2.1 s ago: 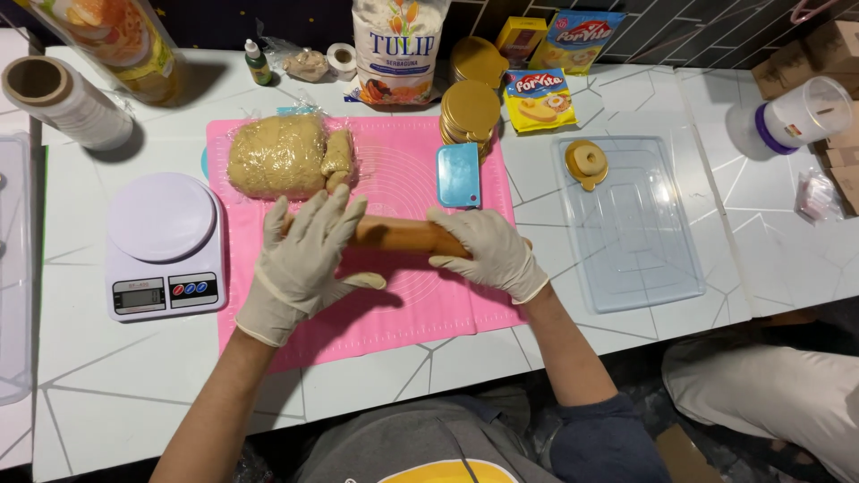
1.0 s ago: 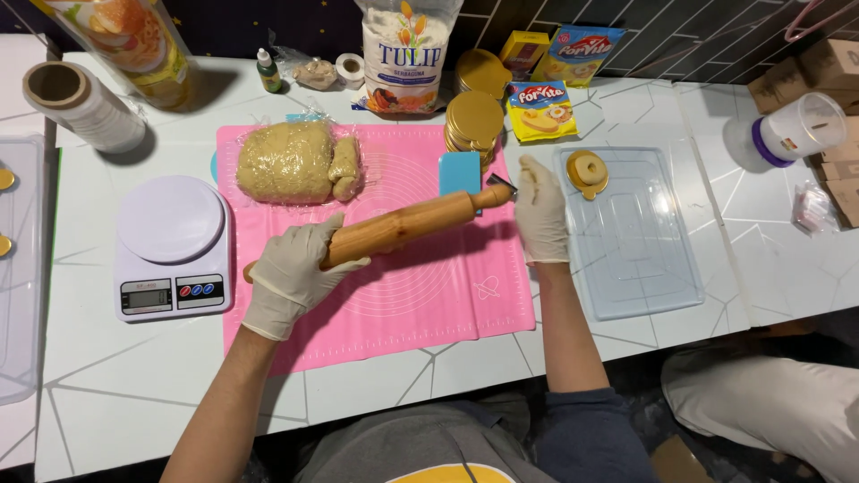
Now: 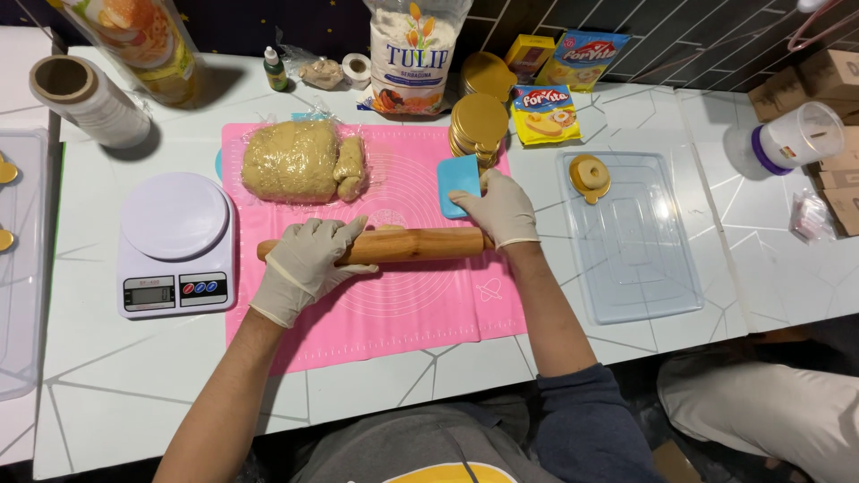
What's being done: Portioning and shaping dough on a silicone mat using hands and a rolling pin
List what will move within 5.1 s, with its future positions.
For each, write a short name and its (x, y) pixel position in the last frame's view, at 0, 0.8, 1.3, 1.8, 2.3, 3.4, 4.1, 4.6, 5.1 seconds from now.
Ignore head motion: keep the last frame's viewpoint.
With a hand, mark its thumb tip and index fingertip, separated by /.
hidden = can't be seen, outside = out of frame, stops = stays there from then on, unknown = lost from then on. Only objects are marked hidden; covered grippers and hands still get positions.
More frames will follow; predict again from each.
wooden rolling pin: (383, 247) (385, 230) (386, 246) (386, 247) (383, 238) (379, 231) (380, 234) (385, 274) (384, 222)
small piece of dough: (389, 228) (389, 228) (393, 225) (391, 224) (385, 239) (384, 232) (388, 232) (393, 236) (395, 251)
left hand: (372, 270)/(365, 218) (367, 242)/(346, 207) (360, 245)/(347, 229) (359, 235)/(340, 231) (350, 215)/(331, 223) (342, 199)/(330, 210) (350, 204)/(338, 213) (361, 300)/(350, 248) (363, 225)/(344, 203)
right hand: (445, 197)/(478, 195) (414, 209)/(418, 207) (420, 242)/(428, 233) (421, 241)/(419, 223) (416, 225)/(413, 206) (413, 215)/(410, 185) (413, 217)/(412, 197) (414, 297)/(427, 258) (413, 224)/(416, 200)

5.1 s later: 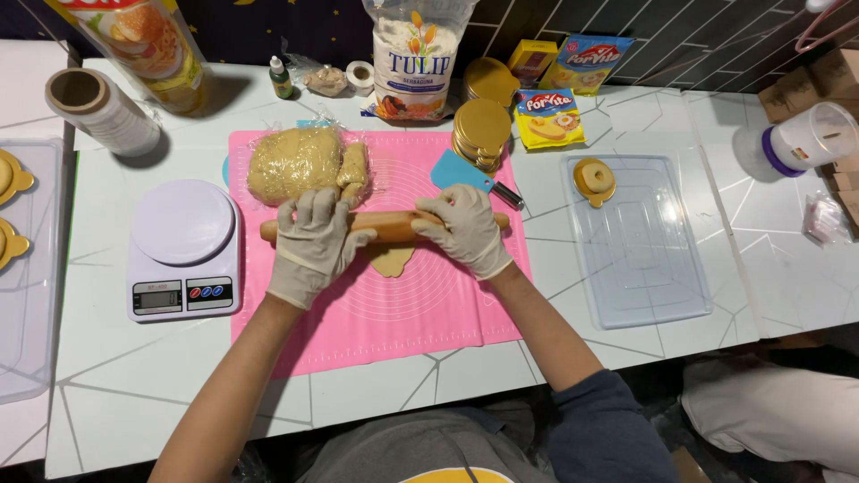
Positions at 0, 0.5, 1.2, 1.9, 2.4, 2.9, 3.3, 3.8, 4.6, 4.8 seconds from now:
wooden rolling pin: (385, 227) (387, 228) (385, 227) (384, 223) (384, 222) (385, 232) (386, 249) (385, 252) (384, 272) (381, 245)
small piece of dough: (391, 255) (391, 253) (389, 250) (387, 242) (383, 241) (388, 241) (388, 221) (383, 223) stops
left hand: (365, 230)/(346, 208) (370, 239)/(357, 221) (369, 235)/(365, 192) (371, 231)/(356, 188) (357, 222)/(352, 185) (371, 245)/(347, 194) (364, 267)/(347, 221) (364, 269)/(343, 224) (373, 301)/(345, 268) (377, 260)/(339, 211)
right hand: (414, 229)/(417, 204) (418, 225)/(429, 221) (424, 225)/(419, 199) (422, 218)/(417, 202) (419, 212)/(415, 188) (411, 233)/(418, 198) (407, 266)/(425, 226) (409, 260)/(425, 225) (420, 278)/(428, 251) (414, 230)/(412, 212)

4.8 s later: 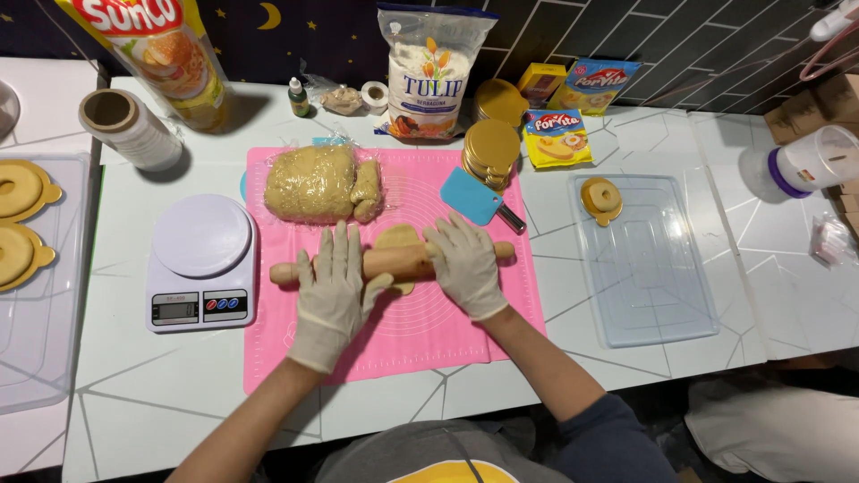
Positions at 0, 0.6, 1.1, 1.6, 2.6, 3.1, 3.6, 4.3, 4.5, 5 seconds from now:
wooden rolling pin: (393, 263) (391, 267) (396, 272) (409, 216) (544, 195) (540, 191) stops
left hand: (389, 278)/(354, 229) (382, 295)/(363, 245) (376, 292)/(364, 247) (371, 246)/(336, 208) (389, 264)/(372, 240) (396, 255)/(388, 241) (394, 254)/(389, 235) (385, 242)/(383, 233) (379, 239)/(374, 227) (390, 246)/(393, 243)
right hand: (425, 248)/(423, 230) (420, 272)/(428, 240) (434, 290)/(440, 238) (425, 272)/(441, 250) (532, 225)/(560, 223) (522, 221)/(558, 206) (527, 224)/(554, 201) (387, 246)/(387, 217) (401, 228)/(394, 238) (406, 226)/(407, 229)

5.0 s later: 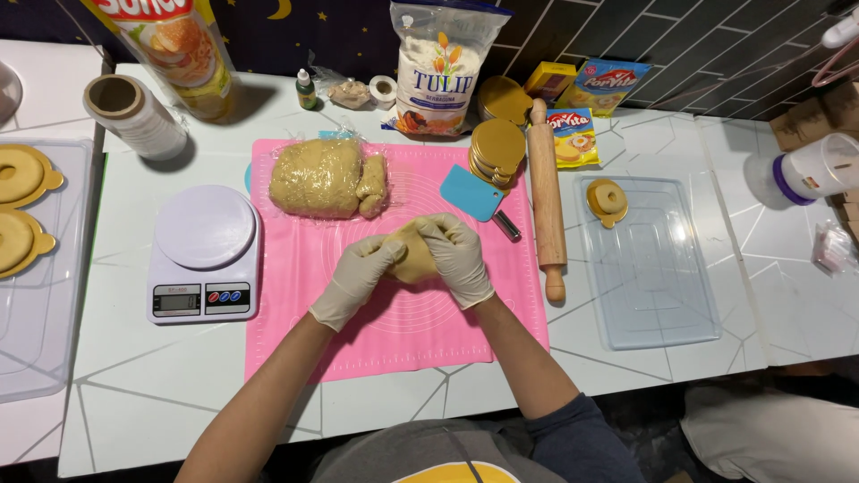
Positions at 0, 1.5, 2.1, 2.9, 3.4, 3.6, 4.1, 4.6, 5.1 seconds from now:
small piece of dough: (412, 254) (406, 241) (419, 268) (424, 257) (417, 268) (408, 253) (400, 240) (417, 251) (410, 246)
left hand: (396, 243)/(399, 240) (398, 243)/(408, 239) (405, 240)/(417, 263) (410, 263)/(406, 264) (406, 268)/(406, 272) (399, 255)/(401, 261) (403, 240)/(409, 230) (416, 281)/(410, 229) (403, 254)/(411, 260)
right hand: (415, 223)/(415, 226) (438, 214)/(419, 201) (434, 219)/(428, 216) (436, 221)/(434, 208) (432, 216)/(431, 205) (410, 245)/(406, 217) (417, 243)/(412, 217) (431, 233)/(422, 211) (418, 247)/(417, 217)

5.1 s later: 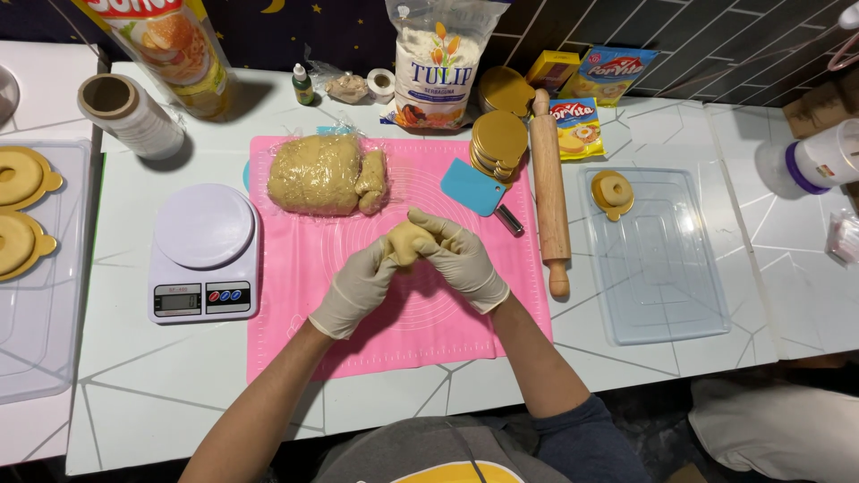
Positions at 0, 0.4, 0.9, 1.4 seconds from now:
small piece of dough: (407, 243) (385, 240) (391, 242) (368, 233)
left hand: (401, 250)/(409, 256) (376, 254)/(376, 206) (395, 249)/(374, 200) (381, 225)/(375, 200)
right hand: (416, 243)/(416, 212) (390, 246)/(393, 221) (392, 248)/(390, 223) (377, 259)/(380, 230)

